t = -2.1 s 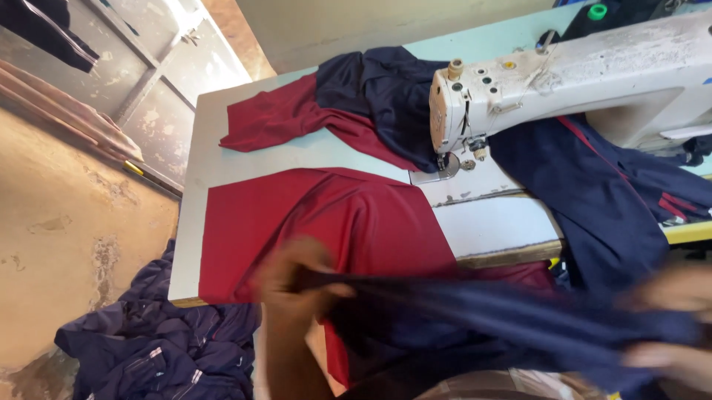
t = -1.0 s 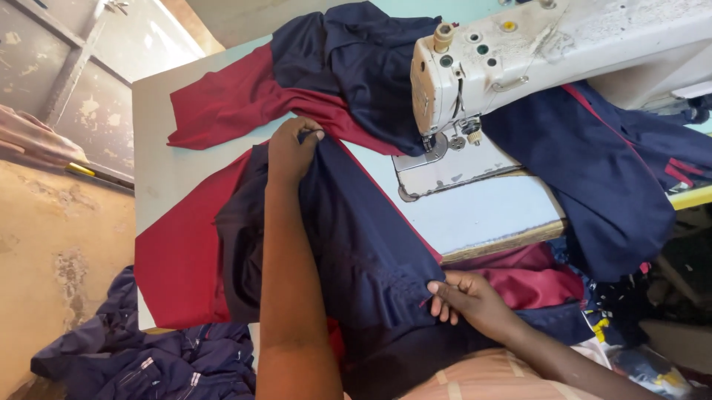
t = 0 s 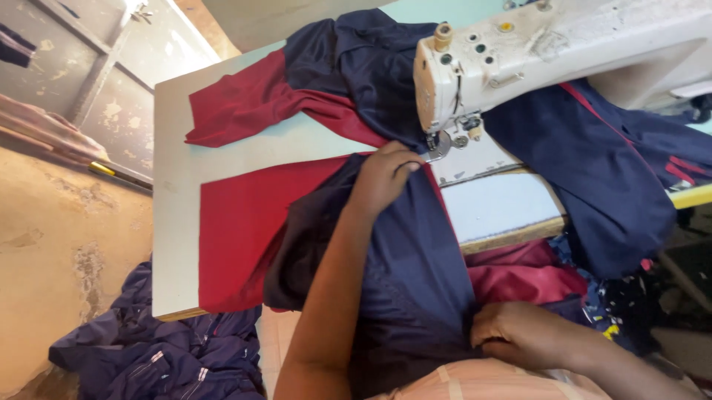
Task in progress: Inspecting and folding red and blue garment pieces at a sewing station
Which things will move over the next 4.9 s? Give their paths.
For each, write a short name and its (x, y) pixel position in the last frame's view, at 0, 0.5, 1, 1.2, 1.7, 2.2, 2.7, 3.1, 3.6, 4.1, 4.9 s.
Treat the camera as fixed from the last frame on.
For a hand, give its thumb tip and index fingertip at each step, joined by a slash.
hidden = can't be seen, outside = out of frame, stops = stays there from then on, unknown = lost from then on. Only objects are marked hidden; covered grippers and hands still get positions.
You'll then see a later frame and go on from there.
navy sleeve piece: (384, 256) (377, 251) (376, 235) (376, 221) (379, 214) (364, 191) (362, 167) (361, 163) (342, 148) (341, 152) (321, 240)
red fabric panel: (245, 228) (274, 226) (271, 215) (271, 210) (268, 207) (264, 216) (270, 212) (275, 217) (269, 219) (266, 224) (410, 277)
navy sleeve piece: (538, 320) (538, 320) (538, 320) (538, 320) (538, 320) (538, 320) (427, 277) (435, 257) (435, 257) (435, 257) (504, 311)
left hand: (415, 162)/(423, 160) (442, 169)/(442, 166) (467, 171)/(443, 141) (463, 155)/(445, 132) (466, 236)/(454, 201) (440, 175)/(427, 149) (453, 197)/(438, 162) (458, 209)/(438, 163) (435, 160)/(415, 114) (445, 174)/(411, 120) (396, 197)/(358, 177)
right hand: (479, 348)/(479, 356) (482, 336)/(487, 342) (670, 111)/(677, 90) (671, 120)/(672, 99) (577, 161)/(563, 163) (474, 234)/(459, 220) (445, 297)/(436, 282) (452, 300)/(442, 301) (676, 111)/(675, 98) (675, 111)/(674, 98) (490, 271)/(468, 273)

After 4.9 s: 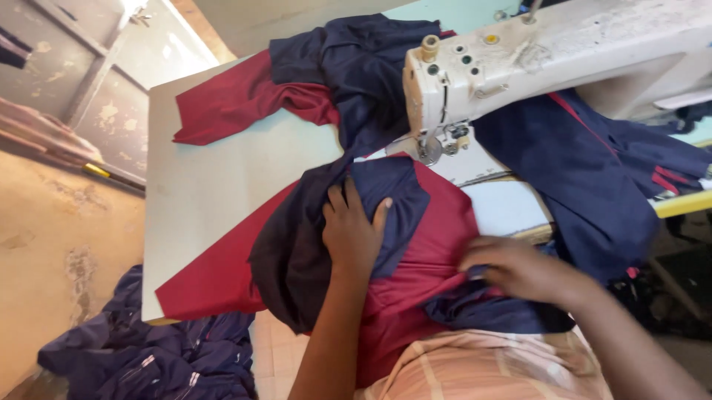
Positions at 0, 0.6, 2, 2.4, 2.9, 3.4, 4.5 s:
navy sleeve piece: (311, 239) (339, 251) (339, 251) (339, 251) (321, 242) (314, 227) (303, 247)
red fabric panel: (400, 278) (243, 280) (243, 280) (243, 280) (242, 270) (242, 260) (242, 276)
navy sleeve piece: (489, 311) (600, 346) (433, 286) (459, 264) (432, 256) (418, 232) (389, 222)
left hand: (388, 197)/(350, 178) (551, 322)/(555, 262) (442, 215)/(432, 207) (455, 207)/(449, 202) (441, 202)/(430, 170) (440, 180)/(436, 152) (423, 282)/(425, 275)
right hand: (479, 272)/(458, 274) (614, 262)/(610, 245) (446, 287)/(444, 290) (478, 285)/(493, 304) (513, 252)/(504, 249) (653, 120)/(661, 97) (473, 216)/(465, 188)

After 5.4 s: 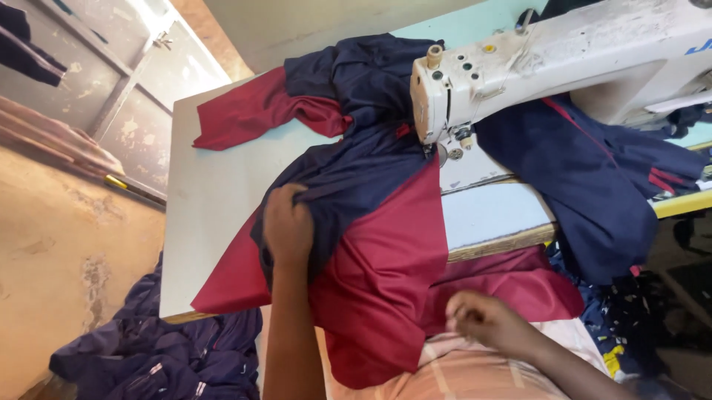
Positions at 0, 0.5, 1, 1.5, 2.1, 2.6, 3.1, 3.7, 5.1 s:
navy sleeve piece: (317, 183) (295, 218) (295, 218) (295, 218) (302, 201) (305, 188) (307, 179) (312, 83) (314, 106)
red fabric panel: (378, 272) (245, 273) (255, 267) (314, 279) (322, 264) (320, 248) (310, 243) (268, 159) (273, 177)
navy sleeve piece: (350, 178) (386, 231) (390, 226) (377, 201) (354, 165) (350, 153) (347, 138) (371, 98) (372, 113)
red and navy sewn garment: (306, 89) (306, 89) (306, 89) (306, 89) (306, 89) (306, 89) (306, 89) (257, 88) (323, 72)
red fabric panel: (506, 283) (506, 283) (506, 283) (506, 283) (506, 283) (506, 283) (506, 283) (506, 283) (504, 318)
left hand: (298, 208)/(305, 192) (450, 312)/(440, 314) (465, 319)/(452, 318) (456, 244)/(439, 206) (438, 179)/(415, 144) (437, 174)/(413, 132) (427, 163)/(400, 120) (359, 122)/(340, 97) (505, 309)/(502, 313)
right hand: (450, 324)/(451, 319) (436, 298)/(441, 302) (453, 305)/(450, 315) (451, 272)/(442, 277) (559, 152)/(558, 142) (617, 139)/(617, 120) (504, 169)/(497, 153) (487, 186)/(478, 180) (561, 309)/(549, 280)

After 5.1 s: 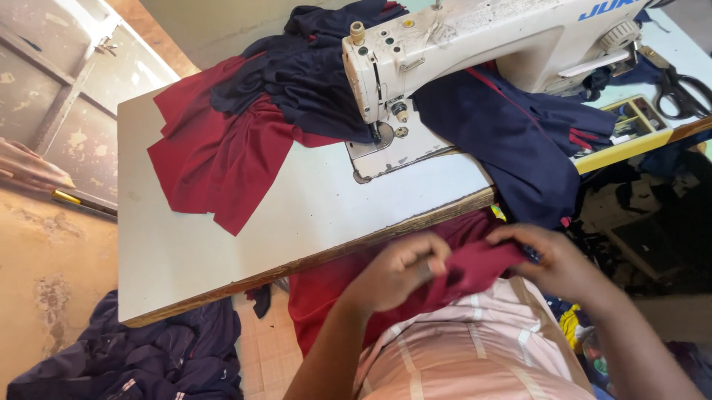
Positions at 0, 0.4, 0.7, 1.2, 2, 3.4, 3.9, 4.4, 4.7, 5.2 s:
red fabric panel: (445, 272) (455, 260) (451, 246) (525, 260) (322, 183) (318, 198) (300, 185) stops
navy sleeve piece: hidden hidden hidden hidden hidden (505, 130) (462, 178) (446, 259) (450, 262) (459, 290)
left hand: (443, 262)/(443, 267) (444, 227)/(436, 238) (340, 228)/(358, 199) (393, 319)/(401, 250) unknown
right hand: (504, 265)/(491, 239) (528, 210)/(518, 214) (606, 199)/(633, 171) (596, 144)/(556, 150) (418, 165)/(418, 176) (517, 193)/(516, 186) (466, 232)/(466, 244) (458, 230)/(462, 236) (453, 206)/(454, 206) (585, 255)/(586, 270)

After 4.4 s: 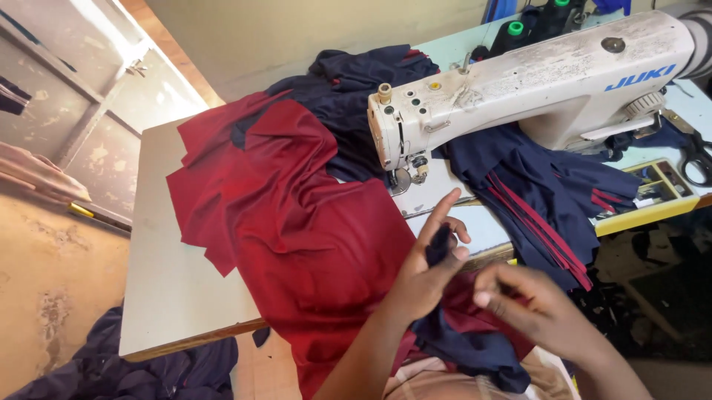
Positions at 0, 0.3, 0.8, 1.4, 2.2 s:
navy sleeve piece: (462, 328) (467, 333) (472, 354) (475, 367) (492, 378)
navy sleeve piece: hidden hidden (514, 208) (533, 230) (523, 296)
left hand: (463, 246)/(455, 192) (473, 279)/(474, 210) (407, 370)/(420, 341) (497, 339)/(506, 290) (482, 300)/(437, 318)
right hand: (475, 297)/(479, 303) (472, 274)/(472, 273) (605, 328)/(607, 344) (595, 258)/(584, 270) (647, 244)/(645, 288)

